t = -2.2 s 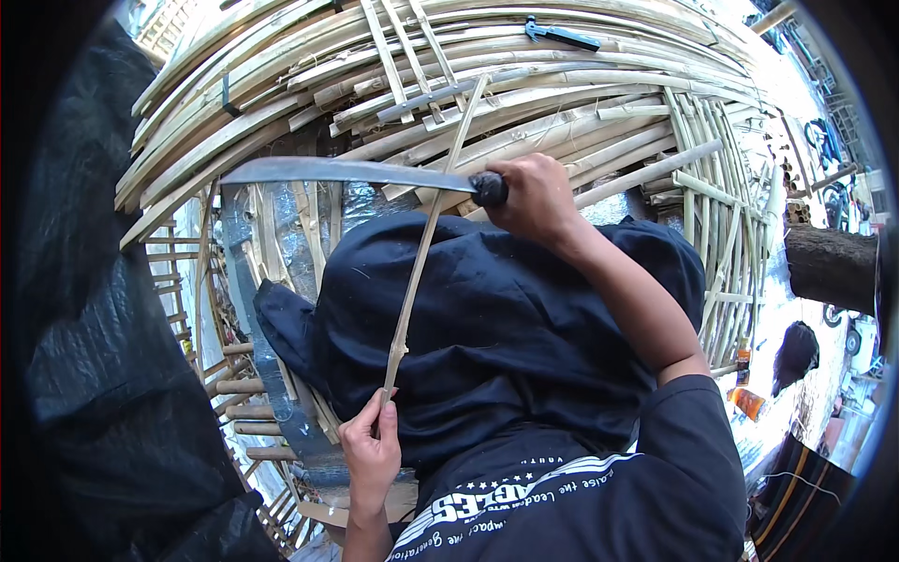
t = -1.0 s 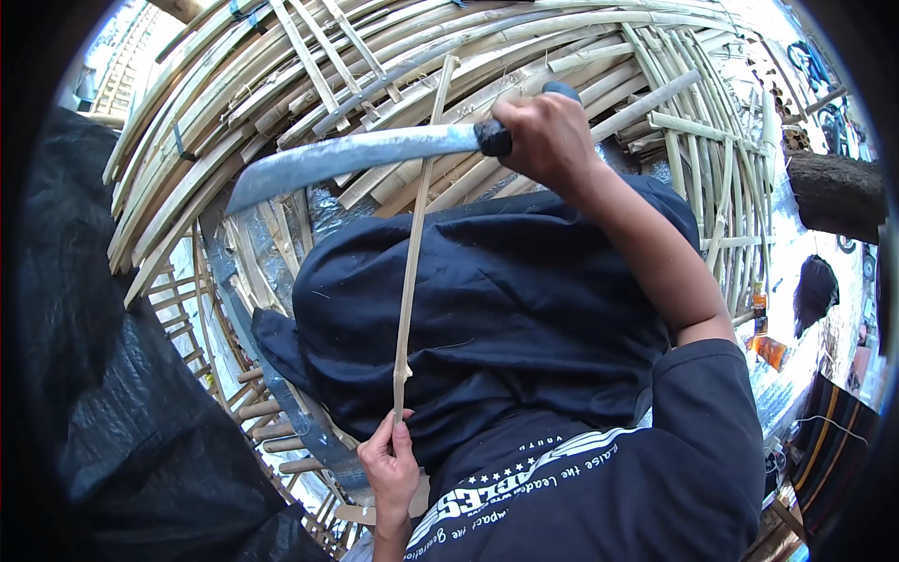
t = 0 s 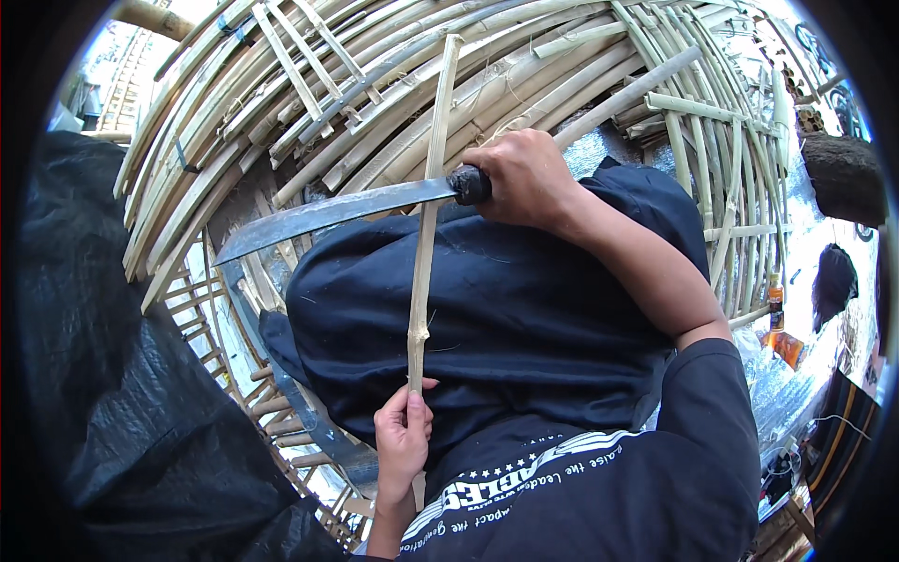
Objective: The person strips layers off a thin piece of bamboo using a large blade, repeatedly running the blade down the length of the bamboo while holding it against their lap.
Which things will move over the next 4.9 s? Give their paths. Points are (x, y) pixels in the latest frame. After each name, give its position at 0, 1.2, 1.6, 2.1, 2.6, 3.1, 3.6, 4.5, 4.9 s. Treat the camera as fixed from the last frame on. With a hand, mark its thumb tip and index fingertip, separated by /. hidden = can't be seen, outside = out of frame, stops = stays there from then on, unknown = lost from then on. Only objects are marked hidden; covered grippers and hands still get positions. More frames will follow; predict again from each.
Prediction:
machete with black handle: (379, 201) (376, 263) (377, 264) (393, 197) (383, 244) (375, 229) (386, 218) (416, 74) (378, 168)
thin bamboo strip: (427, 232) (410, 201) (409, 201) (418, 209) (409, 212) (397, 213) (407, 225) (404, 238) (386, 236)
left hand: (417, 390)/(435, 385) (438, 344)/(440, 352) (438, 344)/(438, 352) (434, 353)/(434, 360) (427, 355)/(428, 362) (415, 352)/(418, 362) (419, 365)/(415, 374) (404, 390)/(396, 387) (401, 382)/(396, 379)
right hand: (477, 189)/(478, 175) (460, 226)/(466, 219) (464, 225)/(470, 214) (484, 175)/(489, 166) (466, 203)/(471, 196) (463, 188)/(466, 185) (471, 176)/(474, 173) (507, 99)/(513, 96) (475, 166)/(474, 156)

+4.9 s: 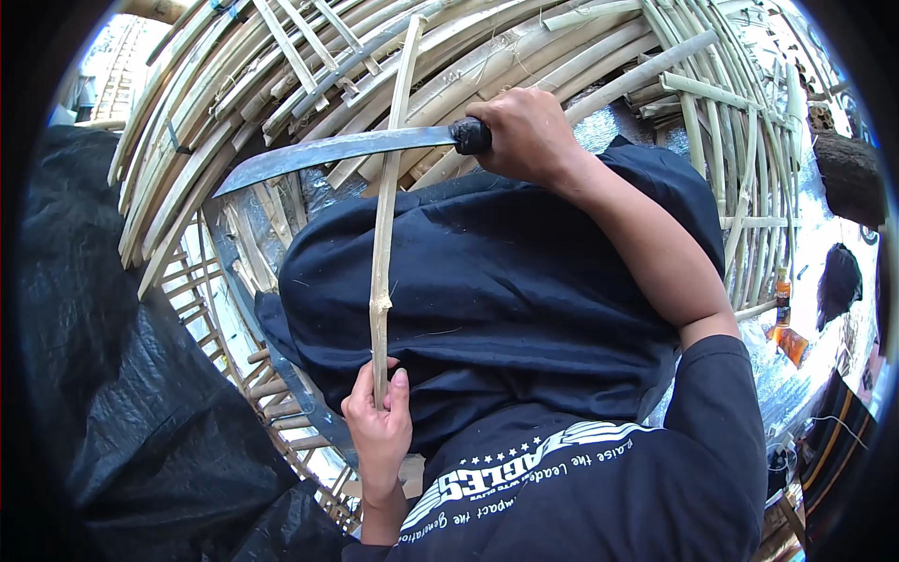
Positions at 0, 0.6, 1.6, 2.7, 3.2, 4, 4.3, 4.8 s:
machete with black handle: (377, 142) (362, 217) (372, 204) (429, 48) (379, 153) (414, 94) (399, 110) (398, 120)
thin bamboo strip: (385, 214) (393, 203) (395, 205) (405, 226) (396, 216) (413, 231) (398, 239) (400, 241)
left hand: (400, 369)/(395, 365) (422, 372)/(416, 372) (432, 369)/(421, 367) (425, 390)/(416, 391) (431, 384)/(413, 387) (436, 400)/(421, 400) (428, 399)/(410, 399) (424, 400)/(407, 401)
right hand: (480, 140)/(480, 130) (460, 194)/(462, 179) (469, 163)/(473, 161) (521, 75)/(521, 70) (479, 133)/(483, 128) (510, 84)/(519, 80) (495, 105)/(500, 101) (495, 109)/(499, 104)

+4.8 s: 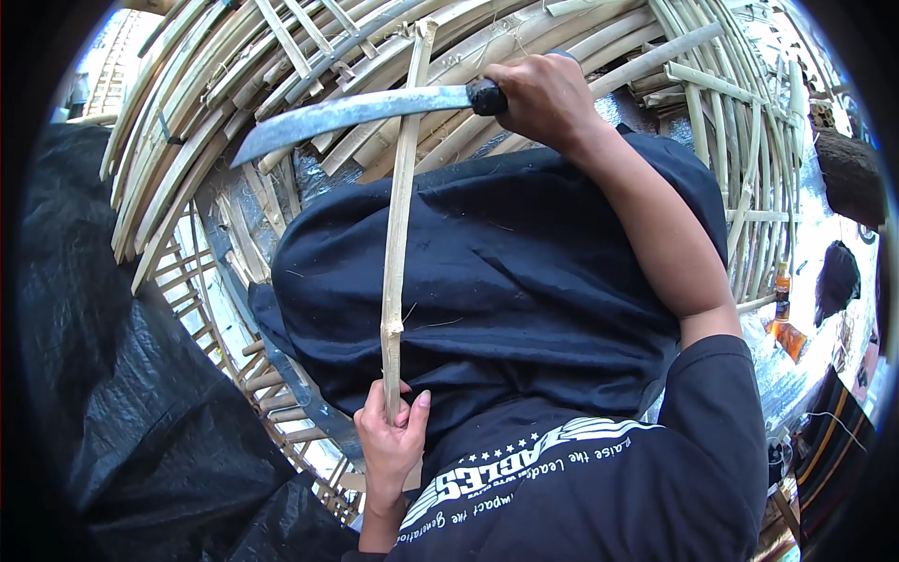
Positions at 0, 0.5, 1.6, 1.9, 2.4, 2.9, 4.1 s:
machete with black handle: (396, 103) (409, 99) (417, 76) (412, 77) (426, 38) (423, 52) (426, 67)
thin bamboo strip: (398, 228) (410, 245) (413, 238) (411, 238) (428, 240) (428, 242) (437, 242)
left hand: (423, 392)/(406, 394) (417, 406)/(405, 406) (420, 403)/(408, 392) (422, 404)/(408, 387) (441, 408)/(426, 387) (442, 406)/(427, 386) (450, 402)/(442, 387)
right hand: (498, 92)/(502, 87) (502, 87)/(506, 83) (512, 73)/(517, 71) (509, 78)/(512, 75) (517, 62)/(525, 55) (517, 79)/(518, 70) (516, 83)/(524, 80)

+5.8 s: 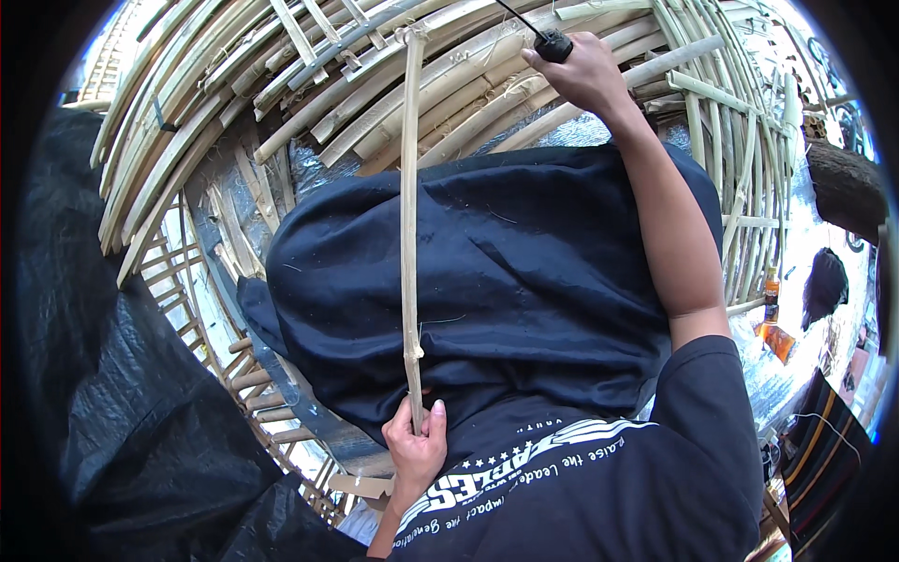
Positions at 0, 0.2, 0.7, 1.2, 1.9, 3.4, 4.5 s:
machete with black handle: (517, 15) (531, 11) (537, 14) (538, 18) (548, 21) (86, 274) (371, 132)
thin bamboo strip: (409, 242) (460, 250) (480, 253) (480, 255) (475, 255) (459, 252) (409, 97)
left hand: (437, 403)/(430, 397) (447, 407)/(438, 397) (451, 410)/(442, 401) (450, 411)/(443, 400) (453, 410)/(445, 397) (463, 387)/(460, 383) (445, 229)/(441, 238)
right hand: (529, 54)/(544, 56) (517, 45)/(516, 57) (525, 54)/(509, 56) (521, 57)/(521, 63) (517, 54)/(529, 55) (115, 221)/(123, 223) (479, 155)/(483, 134)

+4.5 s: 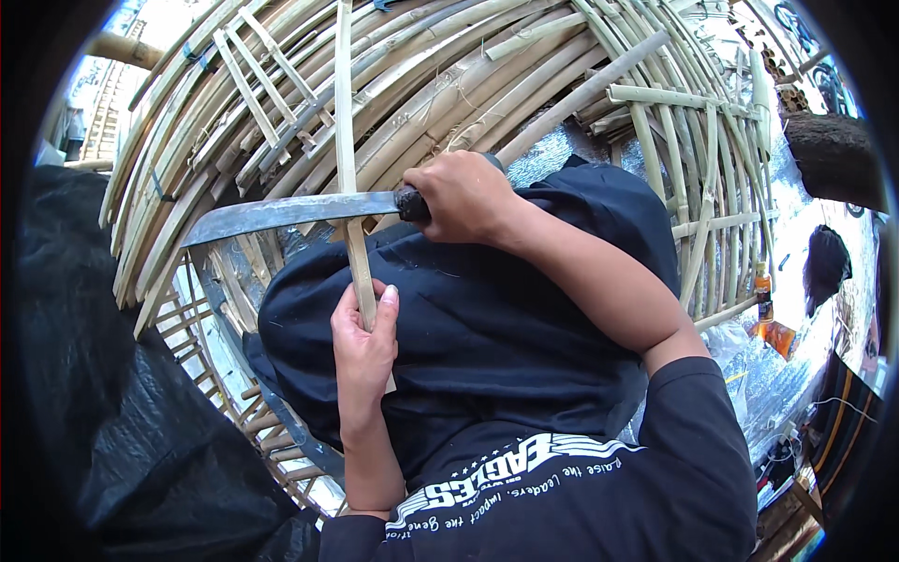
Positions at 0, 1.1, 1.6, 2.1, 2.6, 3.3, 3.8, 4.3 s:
machete with black handle: (326, 207) (316, 262) (334, 188) (333, 181) (389, 71) (327, 218) (355, 157) (380, 99)
thin bamboo strip: (347, 176) (340, 224) (362, 233) (361, 242) (382, 254) (353, 245) (367, 246) (379, 265)
left hand: (392, 287)/(391, 295) (397, 351)/(392, 365) (405, 364)/(394, 377) (400, 371)/(391, 386) (407, 399)/(397, 405) (384, 378)/(377, 380) (392, 385)/(382, 384) (406, 409)/(395, 401)
right hand: (423, 213)/(424, 193) (411, 237)/(412, 222) (430, 180)/(436, 166) (434, 176)/(433, 167) (466, 107)/(472, 104) (421, 202)/(422, 189) (456, 149)/(456, 140) (471, 113)/(474, 107)

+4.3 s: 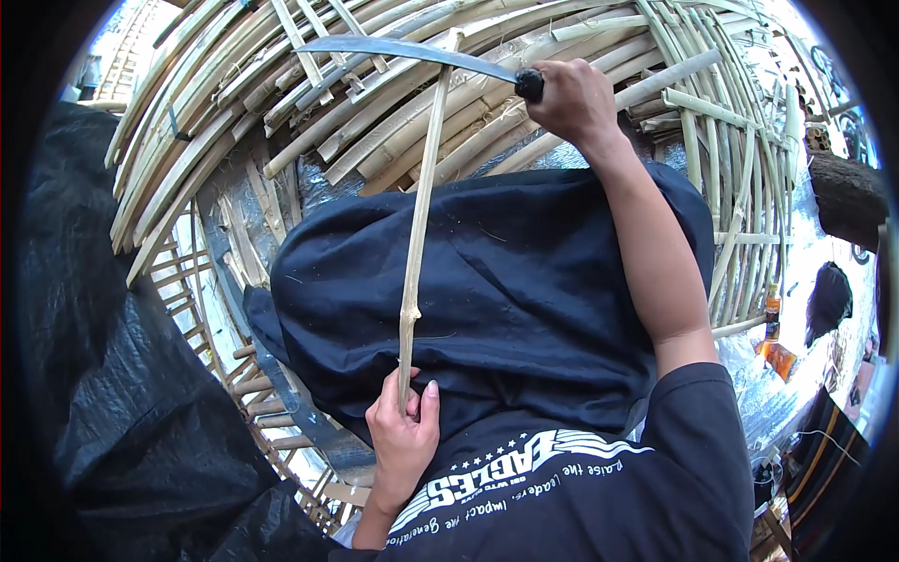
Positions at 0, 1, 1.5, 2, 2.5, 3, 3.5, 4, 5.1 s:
machete with black handle: (442, 56) (351, 227) (352, 242) (414, 74) (359, 241) (367, 187) (374, 154) (368, 186) (418, 84)
thin bamboo strip: (419, 225) (391, 180) (399, 171) (435, 192) (400, 192) (415, 198) (407, 204) (382, 212) (399, 221)
left hand: (429, 383)/(417, 374) (387, 322)/(395, 303) (398, 313)/(397, 288) (420, 343)/(413, 322) (428, 334)/(407, 312) (430, 348)/(413, 323) (430, 360)/(413, 336) (411, 370)/(393, 345) (402, 386)/(387, 360)
right hand: (536, 87)/(537, 82) (457, 218)/(459, 199) (452, 214)/(460, 201) (508, 112)/(513, 107) (455, 215)/(458, 204) (469, 193)/(472, 178) (484, 154)/(490, 147) (470, 169)/(474, 157) (524, 89)/(528, 84)

